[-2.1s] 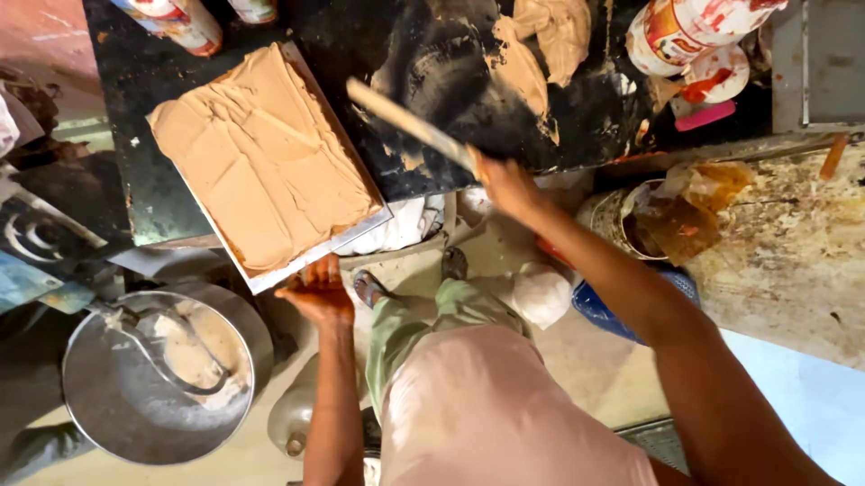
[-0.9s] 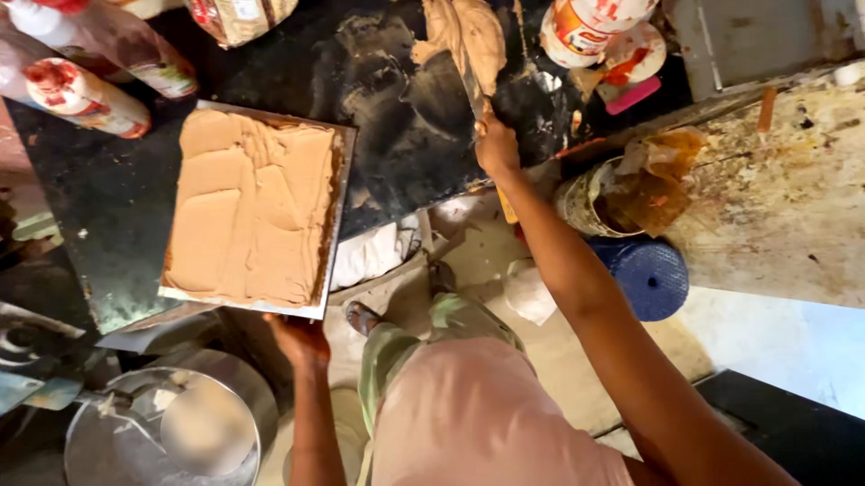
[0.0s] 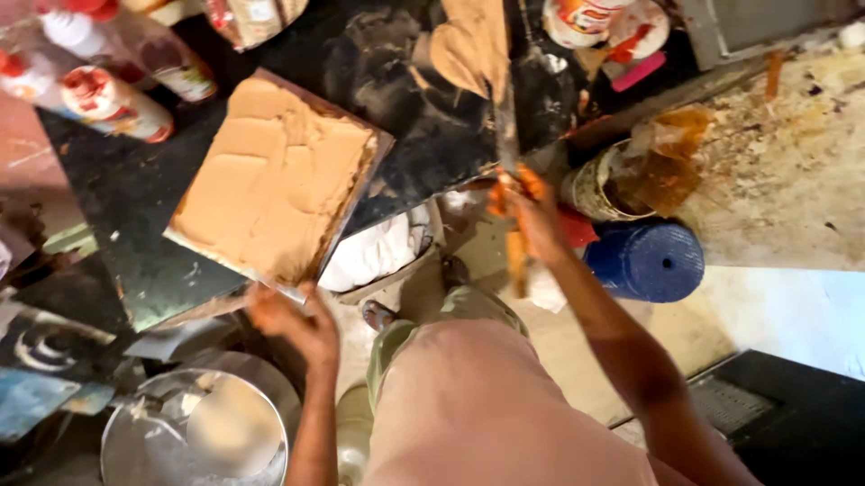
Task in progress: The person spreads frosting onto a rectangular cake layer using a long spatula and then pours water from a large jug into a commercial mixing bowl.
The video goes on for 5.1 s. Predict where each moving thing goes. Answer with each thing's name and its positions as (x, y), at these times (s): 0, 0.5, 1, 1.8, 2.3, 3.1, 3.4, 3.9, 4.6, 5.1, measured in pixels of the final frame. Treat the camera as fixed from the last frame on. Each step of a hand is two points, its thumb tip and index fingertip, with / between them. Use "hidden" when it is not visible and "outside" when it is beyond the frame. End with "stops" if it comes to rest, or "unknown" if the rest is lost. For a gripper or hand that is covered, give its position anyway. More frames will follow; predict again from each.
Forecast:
frosted rectangular cake on silver board: (277, 182) (277, 182) (277, 182) (277, 182) (265, 190) (313, 193) (311, 184) (323, 177) (313, 174) (306, 187)
long wooden-handled spatula: (508, 151) (487, 130) (406, 191) (554, 112) (500, 116) (373, 172) (264, 130) (266, 163) (372, 203) (531, 98)
left hand: (310, 286)/(274, 279) (457, 226)/(457, 233) (383, 276)/(386, 282) (436, 261)/(433, 246) (268, 298)/(275, 278) (253, 293)/(272, 275) (277, 290)/(278, 277) (274, 282)/(283, 267) (270, 288)/(273, 283) (277, 296)/(288, 285)
right hand: (506, 189)/(506, 168) (491, 122)/(487, 114) outside (561, 142)/(558, 112) (510, 139)/(504, 119) (356, 189)/(322, 182) (220, 213)/(225, 207) (239, 220)/(243, 208) (313, 253)/(306, 252) (528, 112)/(524, 105)

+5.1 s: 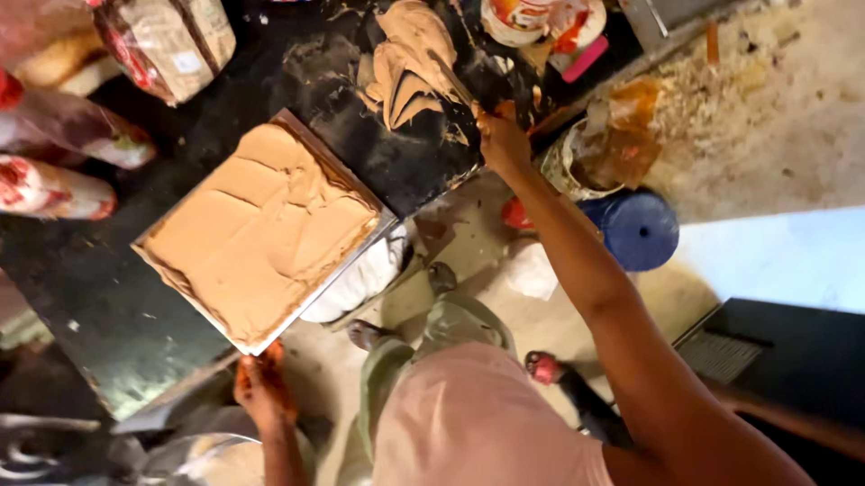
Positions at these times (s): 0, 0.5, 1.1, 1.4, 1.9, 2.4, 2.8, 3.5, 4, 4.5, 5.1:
frosted rectangular cake on silver board: (262, 232) (230, 237) (237, 232) (242, 229) (263, 225) (236, 216) (223, 229) (256, 216) (259, 212) (258, 204) (251, 219)
long wooden-handled spatula: (480, 115) (344, 218) (188, 234) (116, 202) (232, 234) (472, 97) (432, 167) (171, 187) (97, 162) (254, 238) (387, 173)
left hand: (243, 356)/(255, 341) (206, 365)/(229, 346) (223, 349)/(243, 341) (226, 346)/(244, 338) (239, 344)/(252, 335) (219, 340)/(232, 321) (204, 357)/(217, 345) (226, 335)/(247, 328) (228, 331)/(247, 322) (222, 330)/(244, 316) (97, 215)/(106, 229)
right hand: (480, 129)/(475, 122) (337, 237)/(320, 228) (170, 312)/(174, 299) (98, 284)/(107, 266) (196, 305)/(201, 298) (479, 119)/(472, 108) (438, 178)/(423, 171) (159, 258)/(162, 248) (117, 207)/(113, 197) (216, 324)/(225, 314) (405, 199)/(398, 173)

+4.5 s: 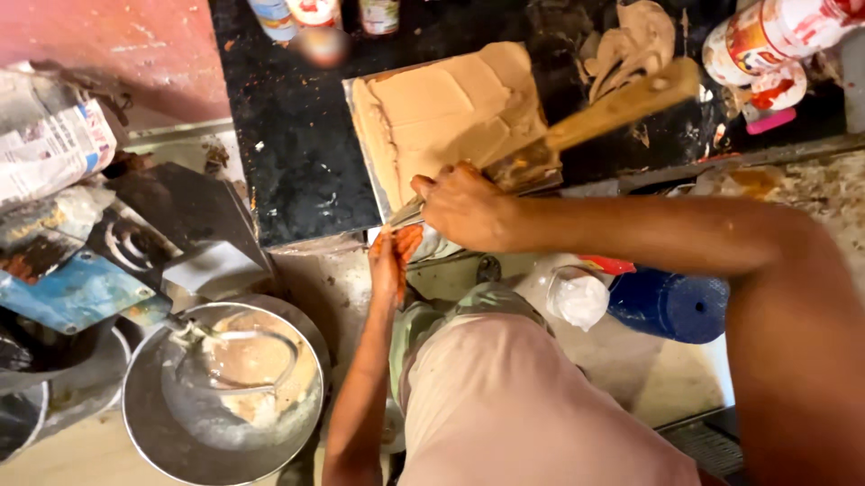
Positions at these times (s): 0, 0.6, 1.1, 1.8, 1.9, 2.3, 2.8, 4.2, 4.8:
frosted rectangular cake on silver board: (453, 132) (438, 143) (438, 143) (438, 143) (438, 143) (438, 143) (438, 143) (457, 145) (463, 147)
long wooden-handled spatula: (520, 159) (645, 155) (673, 193) (709, 181) (724, 180) (755, 164) (666, 178) (434, 87) (500, 152)
left hand: (385, 229)/(402, 225) (324, 78)/(322, 94) (331, 95)/(324, 103) (414, 176)/(422, 181) (511, 145)/(517, 151) (655, 168)/(656, 132) (513, 255)/(511, 239) (388, 237)/(336, 214) (385, 232)/(322, 214)
right hand: (444, 219)/(449, 215) (651, 186)/(653, 161) (675, 220)/(677, 212) (708, 203)/(708, 189) (721, 207)/(725, 191) (750, 187)/(760, 162) (673, 182)/(655, 174) (414, 154)/(417, 144) (453, 224)/(462, 210)

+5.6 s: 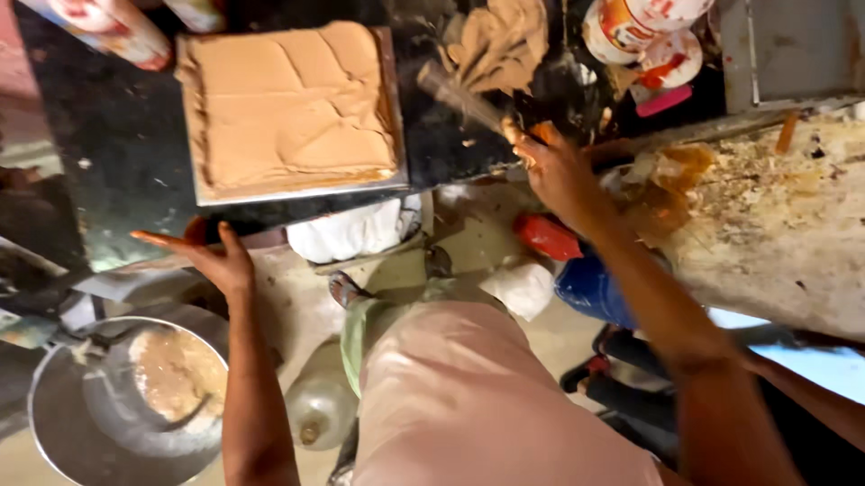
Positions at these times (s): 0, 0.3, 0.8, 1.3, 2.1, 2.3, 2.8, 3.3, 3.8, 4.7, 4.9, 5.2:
frosted rectangular cake on silver board: (291, 111) (291, 111) (259, 140) (247, 167) (239, 177) (226, 177) (251, 162) (251, 162) (246, 175) (233, 166) stops
long wooden-handled spatula: (520, 138) (536, 214) (406, 81) (419, 159) (450, 142) (472, 149) (527, 141) (522, 138) (460, 180) (105, 111) (177, 123) (130, 76)
left hand: (222, 227)/(143, 237) (232, 230)/(153, 248) (258, 244)/(182, 259) (176, 215)/(122, 227) (221, 287)/(219, 275) (212, 287)/(219, 272) (141, 270)/(170, 253) (205, 301)/(213, 285) (228, 282)/(240, 264) (256, 288)/(236, 261) (252, 288)/(237, 260) (247, 289)/(234, 259)
right hand: (528, 165)/(512, 138) (542, 238)/(531, 205) (361, 44)/(355, 36) (408, 138)/(403, 137) (450, 135)/(443, 144) (468, 152)/(461, 148) (534, 167)/(533, 147) (516, 145)/(514, 149) (461, 180)/(449, 179) (110, 177)/(111, 167) (151, 203)/(162, 192) (121, 144)/(129, 119)

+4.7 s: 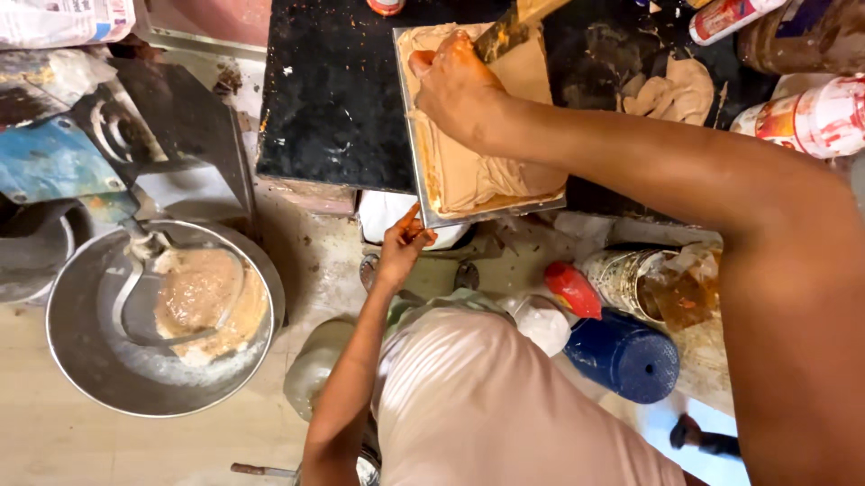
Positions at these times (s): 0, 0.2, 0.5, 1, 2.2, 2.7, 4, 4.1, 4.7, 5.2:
frosted rectangular cake on silver board: (480, 121) (478, 116) (476, 120) (474, 112) (473, 137) (446, 125) (455, 111) (461, 112) (437, 116) (449, 111)
long wooden-handled spatula: (493, 40) (538, 76) (495, 15) (532, 66) (708, 199) (611, 211) (526, 130) (541, 172) (704, 177) (692, 202)
left hand: (429, 234)/(418, 202) (427, 232)/(419, 202) (424, 232)/(420, 199) (422, 228)/(417, 199) (398, 228)/(381, 208) (375, 226)/(393, 213) (394, 213)/(406, 213) (393, 214)/(404, 212) (371, 228)/(382, 221) (237, 299)/(247, 267)
right hand: (454, 95)/(453, 86) (462, 130)/(470, 125) (443, 66)/(460, 48) (461, 107)/(466, 100) (704, 203)/(692, 204) (608, 221)/(589, 197) (446, 169)/(445, 160) (477, 207)/(454, 193) (702, 191)/(708, 177) (703, 206)/(691, 192)

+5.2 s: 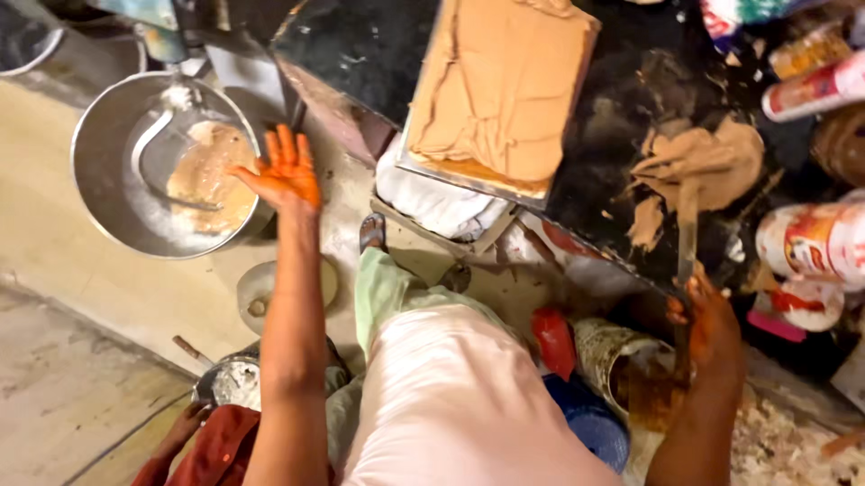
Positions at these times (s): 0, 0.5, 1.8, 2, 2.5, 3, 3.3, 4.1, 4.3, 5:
frosted rectangular cake on silver board: (497, 92) (477, 103) (477, 93) (489, 90) (478, 76) (486, 89) (488, 90) (464, 73) (473, 85) (464, 97)
long wooden-handled spatula: (685, 277) (569, 195) (533, 186) (593, 236) (695, 288) (575, 160) (525, 151) (517, 107) (490, 83) (665, 213)
left hand: (234, 165)/(258, 147) (375, 173)/(389, 171) (378, 177)/(387, 172) (382, 174)/(389, 163) (374, 165)/(380, 151) (385, 165)/(393, 155) (393, 168)/(400, 158) (369, 160)/(387, 160) (366, 162)/(385, 161) (338, 129)/(363, 121)
right hand: (694, 284)/(690, 267) (505, 204)/(489, 189) (443, 173)/(443, 173) (579, 220)/(573, 209) (675, 267)/(668, 261) (486, 173)/(480, 175) (432, 155)/(442, 148) (424, 145)/(425, 142) (403, 142)/(417, 133) (553, 236)/(535, 221)

